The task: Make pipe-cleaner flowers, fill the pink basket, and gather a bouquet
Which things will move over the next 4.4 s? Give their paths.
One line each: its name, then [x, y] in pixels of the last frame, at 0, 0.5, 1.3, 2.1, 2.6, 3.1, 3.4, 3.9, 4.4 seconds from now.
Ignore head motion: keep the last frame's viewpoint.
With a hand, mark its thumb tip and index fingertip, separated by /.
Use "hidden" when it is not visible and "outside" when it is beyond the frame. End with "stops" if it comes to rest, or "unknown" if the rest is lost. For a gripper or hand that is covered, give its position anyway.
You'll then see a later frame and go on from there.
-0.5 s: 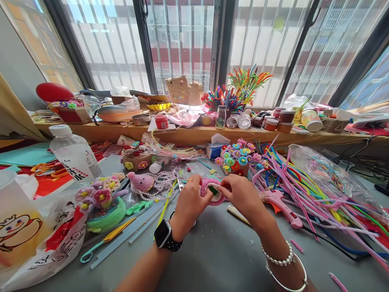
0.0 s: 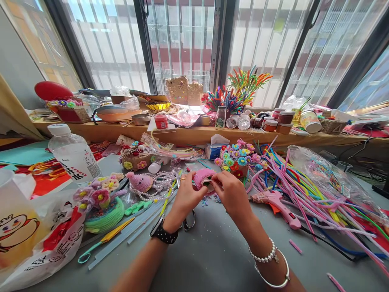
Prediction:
left hand: [204, 186]/[198, 173] [208, 184]/[202, 176] [208, 182]/[200, 173] [210, 183]/[198, 173] [211, 183]/[198, 175] [211, 180]/[202, 171] [213, 184]/[205, 173] [205, 186]/[204, 173] [212, 186]/[200, 168]
right hand: [213, 181]/[211, 182] [215, 181]/[212, 181] [217, 177]/[215, 178] [218, 177]/[216, 177] [217, 176]/[216, 179] [214, 177]/[212, 174] [215, 178]/[216, 180] [215, 180]/[217, 183] [217, 180]/[214, 176]

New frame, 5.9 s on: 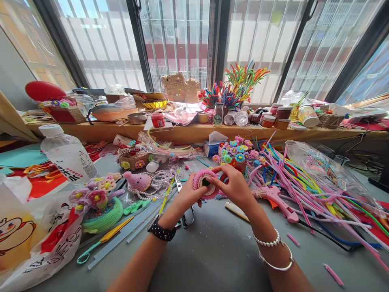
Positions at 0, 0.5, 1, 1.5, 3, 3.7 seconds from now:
left hand: [211, 187]/[207, 177] [209, 179]/[205, 169] [208, 175]/[206, 171] [209, 177]/[205, 171] [201, 180]/[201, 168] [203, 171]/[203, 164]
right hand: [209, 179]/[211, 174] [217, 170]/[218, 172] [213, 174]/[220, 178] [214, 174]/[220, 178] [210, 178]/[207, 165] [207, 175]/[205, 164]

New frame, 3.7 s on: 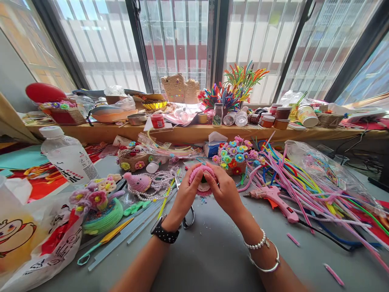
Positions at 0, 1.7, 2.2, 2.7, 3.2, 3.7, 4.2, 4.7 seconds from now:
pink pipe-cleaner basket: [203, 178] [221, 220] [218, 226] stops
white tissue liner: [204, 186] [223, 224] [218, 221] stops
white tissue sheet: [216, 137] [211, 135] [204, 120] [211, 177] [198, 181] [201, 183] [215, 176] [215, 174]
left hand: [202, 172]/[203, 165] [225, 220]/[219, 217] [217, 191]/[210, 175] [205, 178]/[199, 160] [193, 173]/[196, 167] [190, 172]/[191, 162] [199, 172]/[200, 167] [197, 172]/[199, 168]
right hand: [207, 176]/[205, 164] [208, 137]/[208, 134] [236, 134]/[226, 116] [229, 174]/[218, 158] [242, 173]/[233, 169] [223, 174]/[213, 170] [232, 171]/[225, 168] [233, 176]/[229, 169]

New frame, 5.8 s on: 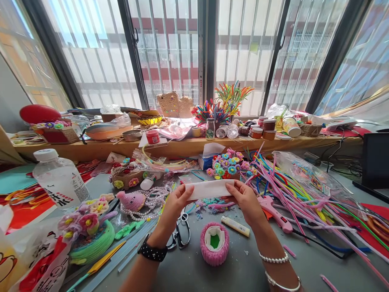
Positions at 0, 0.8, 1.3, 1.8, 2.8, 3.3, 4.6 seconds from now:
pink pipe-cleaner basket: [215, 244] [215, 244] [215, 244] [215, 244] [215, 244] [216, 244] [212, 231]
white tissue sheet: [210, 190] [210, 188] [210, 188] [205, 196] [209, 193] [217, 188] [211, 219]
left hand: [194, 186]/[197, 185] [191, 190]/[192, 190] [192, 187]/[194, 189] [205, 199]/[208, 194] [201, 198]/[206, 195] [217, 225]/[212, 221] [212, 220]/[209, 220]
right hand: [226, 184]/[223, 183] [228, 186]/[230, 188] [229, 187]/[229, 189] [209, 200]/[206, 198] [214, 198]/[211, 189] [224, 190]/[219, 189] [218, 216]/[216, 218]

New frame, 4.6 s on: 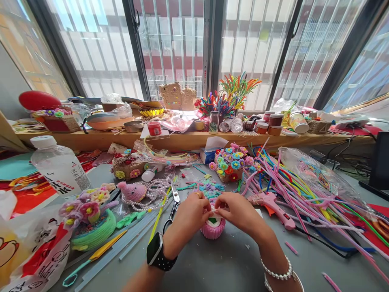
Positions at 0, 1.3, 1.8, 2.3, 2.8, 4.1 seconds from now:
pink pipe-cleaner basket: [213, 225] [211, 227] [214, 225] [212, 216] [200, 183] [202, 183]
white tissue sheet: [213, 213] [212, 215] [214, 217] [211, 210] [202, 188] hidden
left hand: [213, 213]/[210, 213] [210, 218]/[206, 214] [211, 215]/[209, 208] [207, 209]/[205, 205] [196, 190]/[194, 181] [201, 189]/[194, 173]
right hand: [219, 210]/[217, 212] [218, 211]/[215, 212] [219, 211]/[216, 212] [214, 206]/[212, 206] [206, 187]/[206, 190] [209, 185]/[206, 176]

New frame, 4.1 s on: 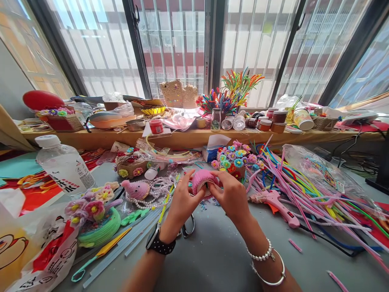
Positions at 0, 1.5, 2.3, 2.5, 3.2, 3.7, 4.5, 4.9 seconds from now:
pink pipe-cleaner basket: [205, 182] [200, 184] [200, 183] [200, 183] [198, 183] [198, 184] stops
white tissue sheet: hidden hidden [206, 183] [205, 185] [203, 186] [203, 191] [202, 197] [202, 191]
left hand: [204, 187]/[197, 171] [206, 186]/[197, 179] [206, 186]/[195, 176] [204, 184]/[195, 176] stops
right hand: [212, 183]/[209, 174] [212, 182]/[211, 186] [211, 183]/[210, 187] [210, 183]/[210, 184] [210, 185]/[211, 185] [208, 185]/[208, 190] [207, 193]/[203, 193] [206, 192]/[206, 195]

